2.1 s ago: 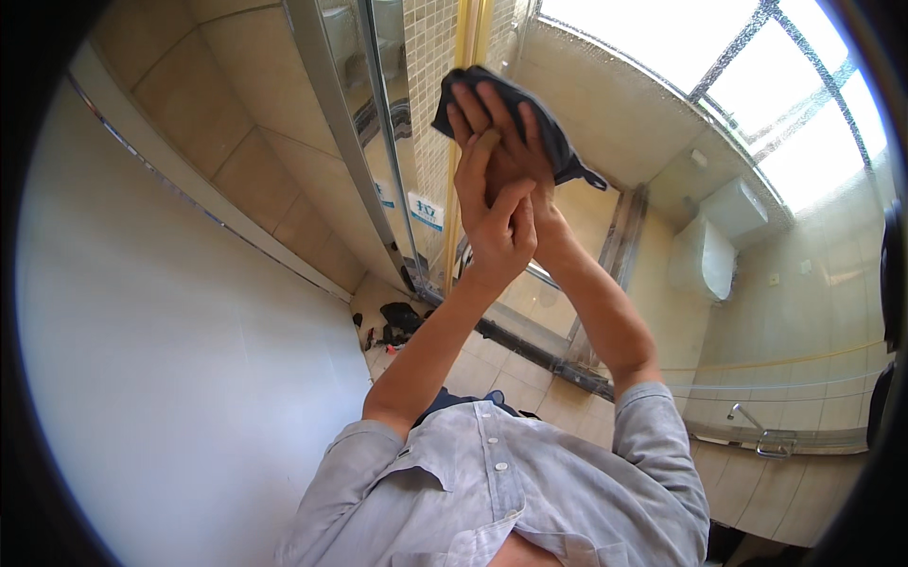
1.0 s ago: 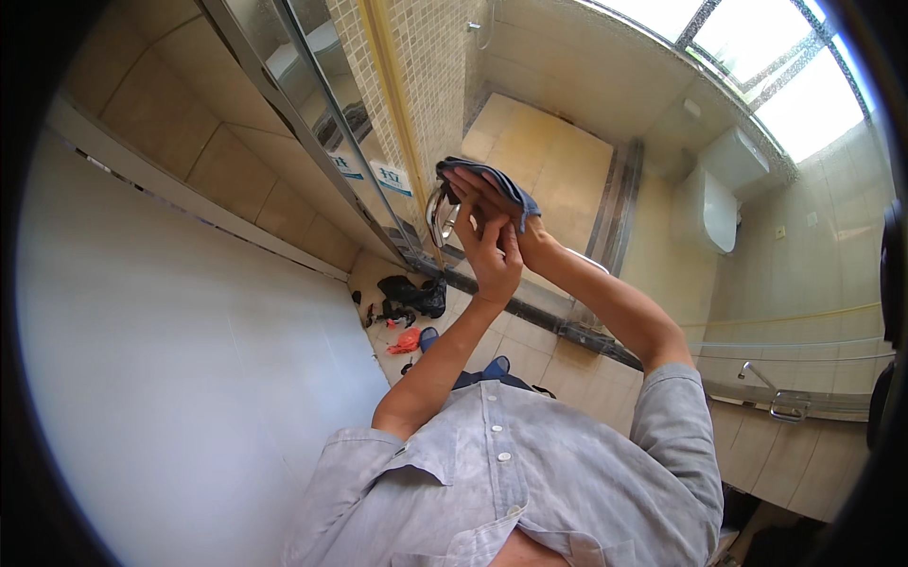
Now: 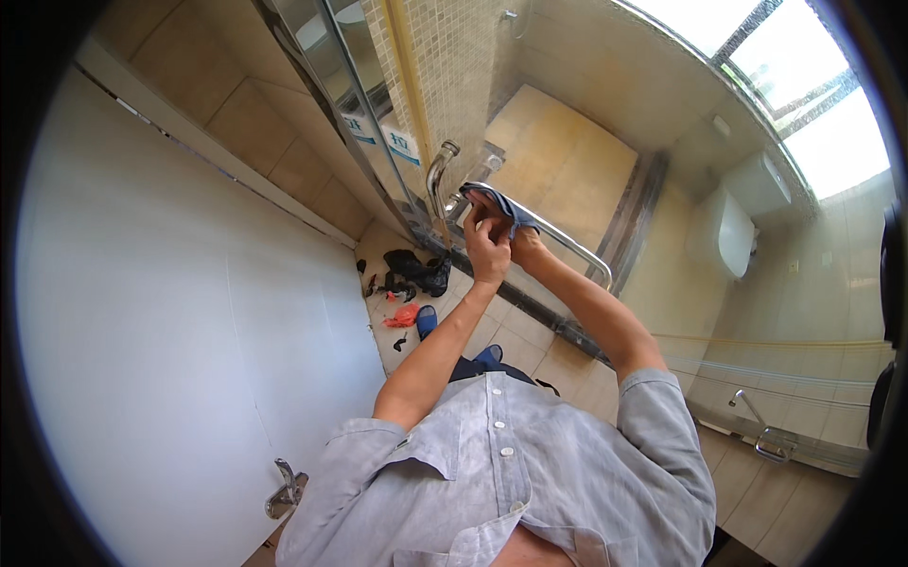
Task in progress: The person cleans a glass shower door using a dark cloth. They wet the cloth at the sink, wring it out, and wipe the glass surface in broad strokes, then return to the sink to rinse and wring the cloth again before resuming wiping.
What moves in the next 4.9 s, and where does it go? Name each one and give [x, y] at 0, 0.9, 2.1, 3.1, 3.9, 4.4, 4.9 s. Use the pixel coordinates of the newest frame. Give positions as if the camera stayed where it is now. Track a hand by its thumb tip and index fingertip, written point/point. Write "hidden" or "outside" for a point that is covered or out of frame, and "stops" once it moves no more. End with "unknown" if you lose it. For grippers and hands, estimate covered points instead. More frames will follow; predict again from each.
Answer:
dark blue cleaning cloth: [497, 207] [556, 212] [597, 260] [578, 263] [610, 262] [666, 308] [695, 290]
left hand: [507, 228]/[499, 221] [570, 249]/[562, 242] [538, 219]/[553, 224] [575, 284]/[576, 285] [547, 320]/[557, 316] [596, 342]/[608, 343] [627, 369]/[638, 373]
right hand: [506, 210]/[486, 189] [532, 234]/[527, 198] [571, 263]/[582, 245] [582, 263]/[595, 276] [600, 251]/[625, 265] [660, 300]/[677, 316] [680, 269]/[710, 286]

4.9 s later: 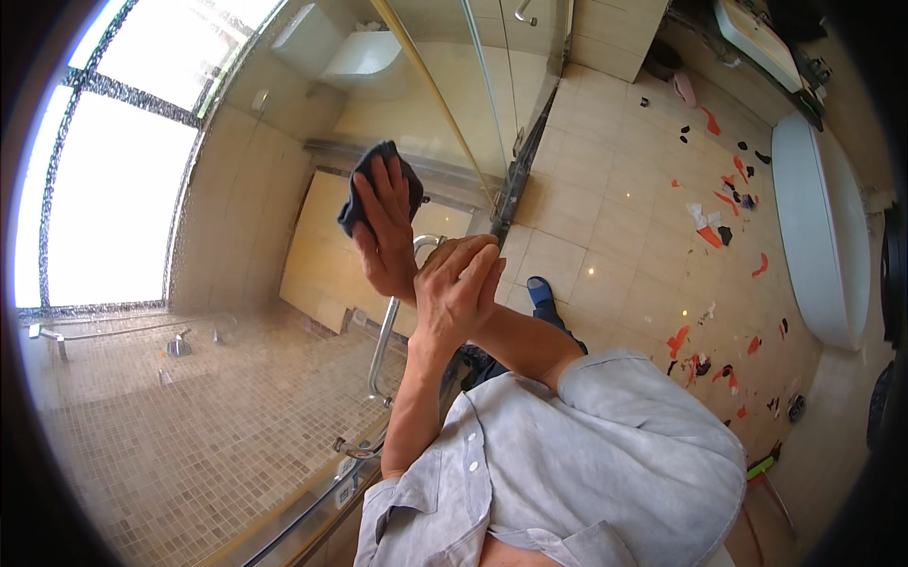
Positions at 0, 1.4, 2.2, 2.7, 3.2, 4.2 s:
dark blue cleaning cloth: [380, 190] [466, 163] [487, 107] [447, 139] [298, 305] [337, 455]
left hand: [494, 260]/[493, 249] [484, 214]/[476, 193] [487, 213]/[481, 206] [467, 222]/[460, 216] [391, 342]/[384, 348] [389, 493]/[394, 484]
right hand: [364, 221]/[369, 172] [469, 141]/[476, 133] [485, 99]/[493, 94] [447, 119]/[461, 97] [311, 334]/[277, 338] [354, 461]/[335, 475]

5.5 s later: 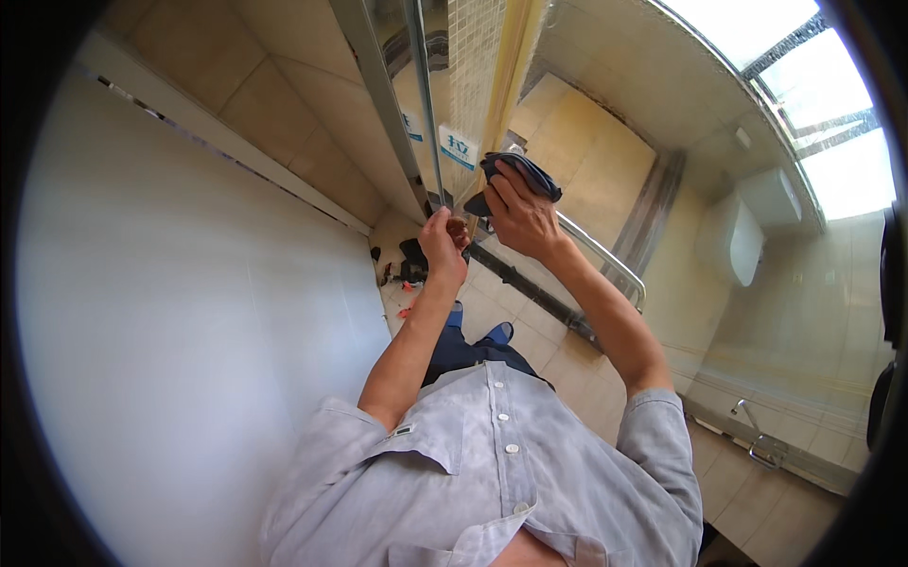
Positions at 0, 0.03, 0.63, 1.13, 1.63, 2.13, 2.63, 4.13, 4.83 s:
dark blue cleaning cloth: [519, 176] [519, 176] [494, 223] [511, 265] [492, 196] [510, 209] [483, 226] [474, 223] [490, 208]
left hand: [440, 209]/[447, 214] [439, 210]/[446, 214] [429, 221]/[434, 225] [438, 205]/[443, 210] [447, 197]/[456, 202] [453, 187]/[461, 195] [522, 204]/[520, 201] [540, 190]/[541, 190] [540, 184]/[542, 184]
right hand: [499, 208]/[489, 187] [496, 207]/[488, 188] [490, 242]/[484, 223] [534, 249]/[519, 247] [515, 169]/[494, 190] [477, 204]/[498, 196] [466, 236]/[484, 215] [492, 210]/[488, 210] [486, 201]/[486, 214]

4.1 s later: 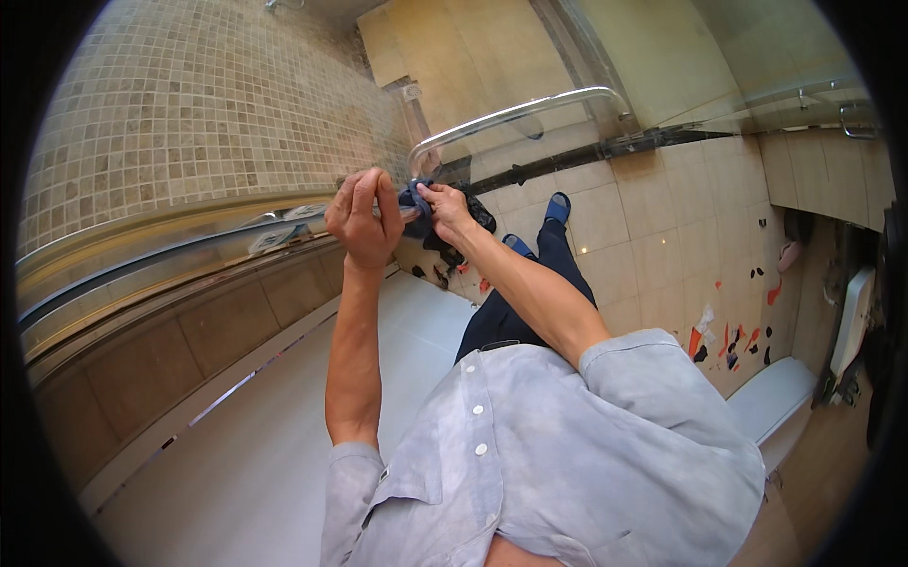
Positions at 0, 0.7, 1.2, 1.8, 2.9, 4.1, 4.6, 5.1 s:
dark blue cleaning cloth: [418, 207] [415, 182] [416, 202] [412, 207] [604, 127] [608, 125] [577, 138] [592, 133]
left hand: [380, 173]/[381, 170] [378, 164]/[379, 163] [378, 163]/[380, 161] [380, 164]/[378, 162] [600, 163]/[595, 156] [582, 153]/[580, 149] [572, 171]/[571, 166] [558, 183]/[556, 176]
right hand: [418, 183]/[417, 185] [405, 183]/[420, 188] [424, 175]/[403, 180] [407, 175]/[404, 181] [607, 120]/[608, 114] [606, 127]/[614, 125] [599, 127]/[587, 126] [620, 131]/[608, 124]

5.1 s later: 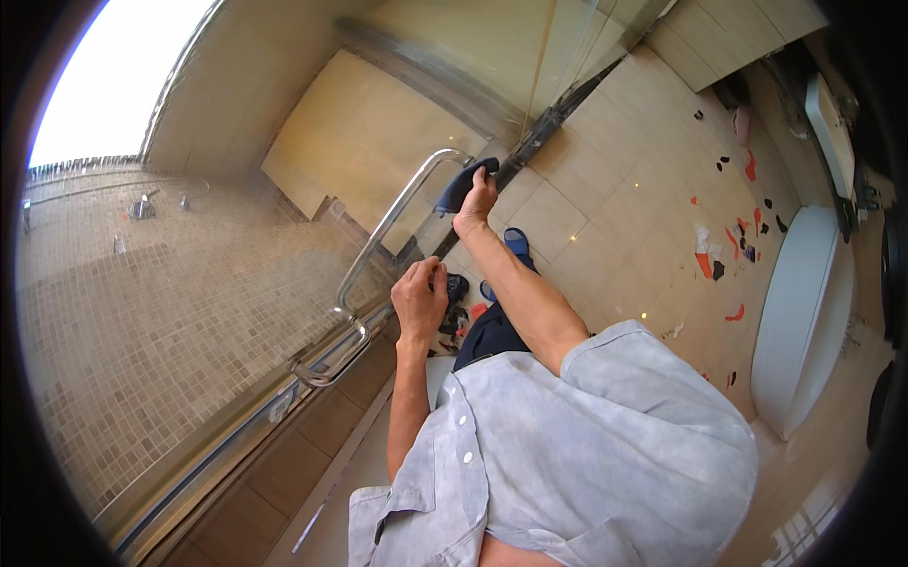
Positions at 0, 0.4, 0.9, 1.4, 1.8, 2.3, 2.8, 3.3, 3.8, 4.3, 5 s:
dark blue cleaning cloth: [464, 184] [464, 182] [423, 284] [440, 308] [495, 274] [533, 252] [528, 202] [521, 111] [537, 82] [536, 104] [484, 151]
left hand: [441, 267]/[437, 261] [443, 285]/[437, 279] [409, 318]/[407, 313] [407, 313]/[429, 295] [473, 276]/[475, 269] [545, 259]/[539, 252] [539, 229]/[530, 221] [482, 201]/[477, 205] [483, 187]/[479, 188] [499, 165]/[501, 163] [483, 187]/[483, 188]
right hand: [484, 165]/[473, 165] [480, 161]/[472, 168] [413, 259]/[399, 275] [437, 303]/[425, 299] [497, 260]/[485, 251] [539, 242]/[527, 247] [547, 186]/[526, 183] [512, 118]/[526, 90] [527, 84]/[540, 61] [531, 101]/[544, 87] [472, 168]/[465, 159]

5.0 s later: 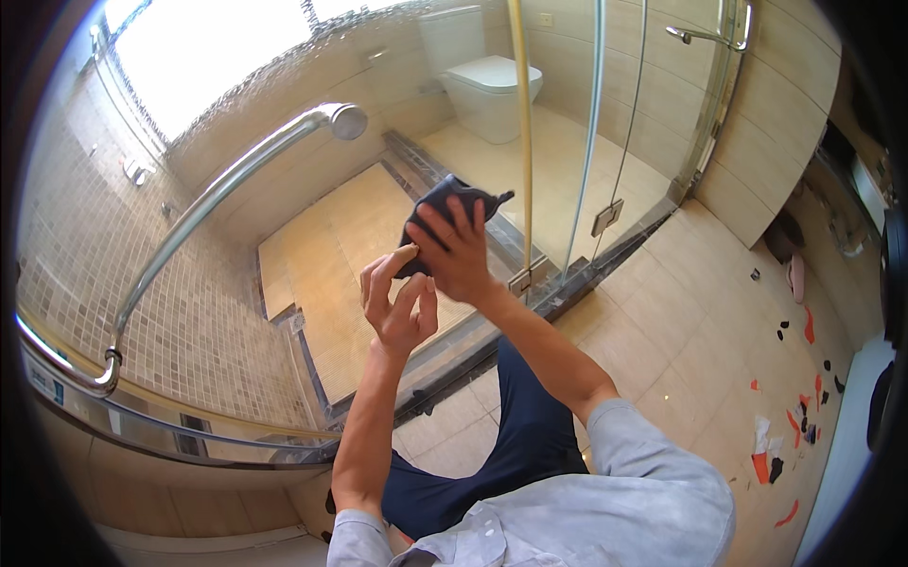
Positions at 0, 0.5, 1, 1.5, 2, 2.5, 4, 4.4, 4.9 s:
dark blue cleaning cloth: [447, 223] [405, 163] [364, 201] [269, 270] [198, 305] [144, 292] [111, 378] [200, 412] [234, 420]
left hand: [422, 277]/[420, 275] [371, 298]/[368, 297] [365, 315]/[361, 316] [355, 311]/[346, 294] [272, 339]/[258, 325] [205, 330]/[192, 325] [191, 445]/[184, 445] [231, 460]/[222, 458] [272, 467]/[264, 464]
right hand: [421, 251]/[409, 224] [380, 195]/[384, 142] [338, 228]/[351, 170] [268, 312]/[233, 278] [217, 339]/[178, 311] [165, 285]/[124, 278] [127, 402]/[100, 391] [214, 426]/[187, 422] [249, 430]/[222, 429]

